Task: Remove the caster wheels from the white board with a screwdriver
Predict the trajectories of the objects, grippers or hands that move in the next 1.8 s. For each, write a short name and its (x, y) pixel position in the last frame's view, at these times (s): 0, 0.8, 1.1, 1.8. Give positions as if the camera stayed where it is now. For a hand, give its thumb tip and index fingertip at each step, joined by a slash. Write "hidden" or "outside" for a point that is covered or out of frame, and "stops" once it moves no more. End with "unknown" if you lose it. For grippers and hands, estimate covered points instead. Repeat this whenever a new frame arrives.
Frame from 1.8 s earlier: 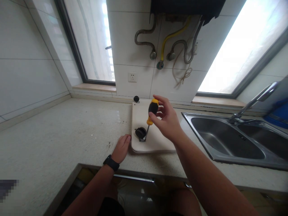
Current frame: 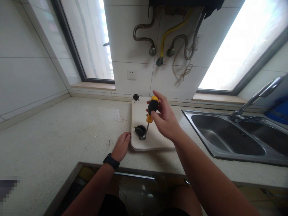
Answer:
right hand: (150, 112)/(151, 92) (150, 113)/(155, 90) (151, 112)/(156, 90) (157, 111)/(165, 92)

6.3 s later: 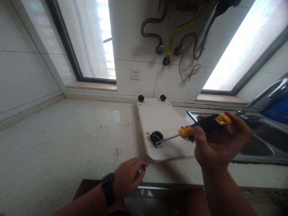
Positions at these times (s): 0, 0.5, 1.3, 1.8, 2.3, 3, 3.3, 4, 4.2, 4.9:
yellow and black screwdriver: (194, 130) (187, 129) (169, 127) (166, 127) (167, 125) (165, 126) (166, 125) (167, 126) (167, 126) (165, 127)
left hand: (143, 172)/(147, 169) (142, 173)/(147, 169) (142, 174)/(149, 159) (142, 174)/(150, 159) (141, 175)/(150, 160) (142, 175)/(151, 162) (142, 176)/(152, 163) stops
right hand: (195, 128)/(224, 112) (186, 129)/(214, 112) (164, 128)/(179, 107) (164, 127)/(171, 106) (160, 121)/(169, 105) (162, 120)/(163, 103) (164, 118)/(164, 103) (161, 119)/(166, 106) (161, 119)/(165, 103) (165, 124)/(164, 103)

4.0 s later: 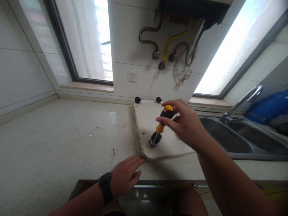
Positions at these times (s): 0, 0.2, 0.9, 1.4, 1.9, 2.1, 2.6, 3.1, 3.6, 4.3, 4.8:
left hand: (139, 173)/(148, 161) (139, 173)/(148, 161) (139, 174)/(147, 162) (139, 174)/(149, 163) (139, 173)/(150, 168) (139, 174)/(149, 170) (139, 173)/(147, 171) (139, 174)/(146, 173) stops
right hand: (156, 119)/(161, 107) (157, 119)/(160, 104) (160, 122)/(159, 105) (156, 120)/(159, 105) (154, 120)/(159, 106) (156, 121)/(159, 102) (153, 121)/(157, 106) (154, 120)/(157, 106) (154, 124)/(157, 104) (153, 121)/(157, 104) (155, 122)/(157, 104)

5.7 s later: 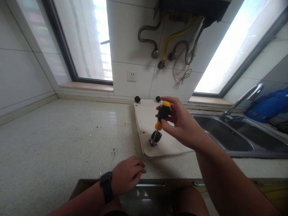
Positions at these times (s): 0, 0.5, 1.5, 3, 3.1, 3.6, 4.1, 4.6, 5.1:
yellow and black screwdriver: (160, 122) (159, 122) (161, 122) (164, 120) (165, 120) (165, 121) (166, 122) (164, 121) (167, 123)
left hand: (140, 174)/(146, 174) (140, 174)/(146, 175) (140, 174)/(146, 174) (162, 135)/(157, 135) (164, 135)/(156, 135) (161, 135)/(160, 133) (165, 136)/(155, 136) (161, 136)/(160, 134) (166, 138)/(156, 137)
right hand: (160, 122)/(160, 101) (157, 120)/(158, 101) (155, 118)/(161, 102) (164, 116)/(162, 99) (162, 116)/(162, 99) (162, 116)/(164, 97) (161, 116)/(161, 99) (163, 117)/(164, 99) (161, 118)/(162, 100)

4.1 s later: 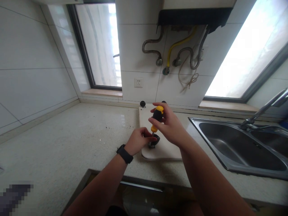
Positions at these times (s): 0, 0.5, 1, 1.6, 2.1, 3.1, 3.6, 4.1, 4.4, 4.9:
yellow and black screwdriver: (155, 125) (153, 124) (156, 126) (155, 125) (158, 127) (159, 128) (160, 129) (168, 131) (180, 139) (180, 147)
small metal screw: hidden hidden hidden hidden hidden hidden hidden (154, 142) (145, 140) (146, 152)
left hand: (158, 139)/(150, 138) (154, 138)/(155, 137) (159, 140)/(150, 138) (153, 138)/(154, 137) (158, 141)/(153, 138) (157, 143)/(154, 138) (156, 142)/(153, 140) (157, 141)/(154, 138) (143, 140)/(145, 139) (145, 155)/(144, 154)
right hand: (150, 119)/(152, 105) (152, 120)/(155, 105) (150, 121)/(153, 106) (155, 122)/(155, 104) (153, 121)/(157, 109) (154, 126)/(160, 109) (158, 128)/(160, 110) (169, 129)/(173, 116) (188, 133)/(191, 127) (190, 142)/(191, 138)

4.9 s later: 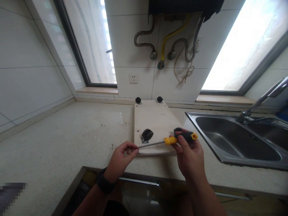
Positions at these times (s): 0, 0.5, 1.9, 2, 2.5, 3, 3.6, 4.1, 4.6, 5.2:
yellow and black screwdriver: (171, 140) (181, 145) (199, 155) (198, 155) (198, 155) (198, 157) (199, 161) (220, 163) (202, 153) (180, 141)
white board with caster wheels: (155, 124) (155, 124) (155, 124) (155, 124) (155, 124) (158, 126) (164, 132) (170, 140) (168, 142) (163, 139)
small metal screw: (138, 148) (136, 144) (101, 125) (101, 125) hidden hidden hidden hidden hidden hidden
left hand: (137, 150)/(136, 150) (135, 145)/(134, 145) (100, 126)/(100, 121) (101, 125)/(101, 121) (109, 121)/(108, 119) (140, 127)/(142, 129) (143, 139)/(145, 132) (155, 153)/(156, 144) (152, 153)/(151, 142) (149, 154)/(150, 142)
right hand: (180, 135)/(183, 131) (193, 141)/(195, 137) (207, 153)/(207, 153) (207, 152)/(207, 152) (206, 152)/(206, 152) (208, 154)/(206, 153) (211, 158)/(208, 156) (223, 161)/(238, 152) unknown

